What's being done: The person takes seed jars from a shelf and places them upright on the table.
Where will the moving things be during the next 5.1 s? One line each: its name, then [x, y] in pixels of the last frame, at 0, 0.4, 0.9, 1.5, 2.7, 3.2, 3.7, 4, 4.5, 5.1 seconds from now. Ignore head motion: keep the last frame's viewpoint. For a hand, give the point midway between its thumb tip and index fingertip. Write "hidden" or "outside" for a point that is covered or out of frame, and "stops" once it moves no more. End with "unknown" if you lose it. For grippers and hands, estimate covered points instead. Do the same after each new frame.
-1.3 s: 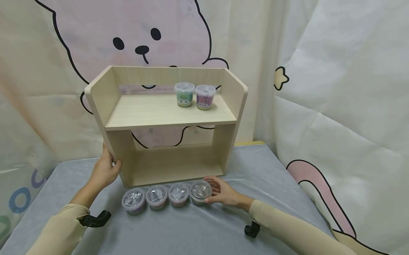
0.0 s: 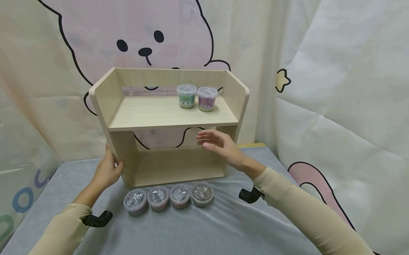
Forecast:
seed jar with green label: [187, 96] [187, 96] [187, 96] [187, 96] [182, 97] [179, 100] [179, 102] [178, 103] [179, 108] [186, 122]
right hand: [203, 140] [199, 122] [194, 98] [188, 92] [185, 88] [181, 93] [182, 95] [180, 95] [182, 100] [190, 115]

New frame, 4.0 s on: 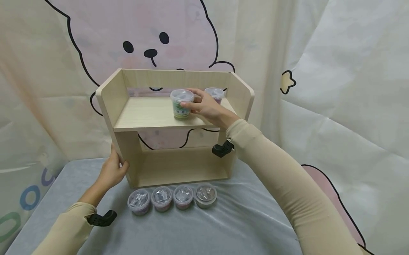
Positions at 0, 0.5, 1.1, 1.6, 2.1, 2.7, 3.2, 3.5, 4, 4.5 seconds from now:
seed jar with green label: [182, 104] [184, 109] [190, 122] [195, 134] [206, 142] [216, 154] [223, 161] [227, 168] [230, 175] [229, 186]
right hand: [185, 96] [187, 101] [195, 116] [200, 129] [210, 139] [219, 151] [227, 160] [230, 166] [235, 174] [233, 185]

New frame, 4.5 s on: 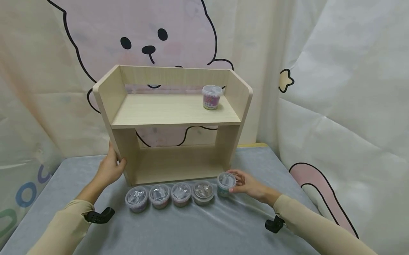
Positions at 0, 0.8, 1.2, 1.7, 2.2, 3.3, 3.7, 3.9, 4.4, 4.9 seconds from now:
seed jar with purple label: [212, 97] [212, 97] [212, 97] [212, 97] [212, 97] [212, 97] [211, 97] [210, 97] [209, 98] [206, 107]
right hand: [231, 183] [229, 188] [229, 188] [234, 177] [229, 144] [220, 89] [215, 90] [214, 91] [214, 91] [210, 101]

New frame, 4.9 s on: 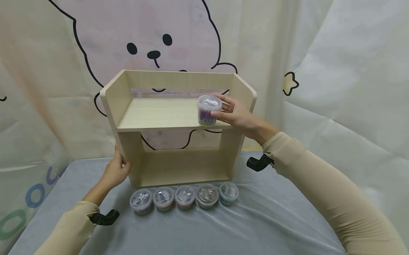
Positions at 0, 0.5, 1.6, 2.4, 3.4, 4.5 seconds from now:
seed jar with purple label: [209, 110] [217, 127] [236, 153] [241, 167] [249, 183] [247, 190]
right hand: [214, 105] [221, 121] [241, 151] [247, 165] [255, 182] [252, 190]

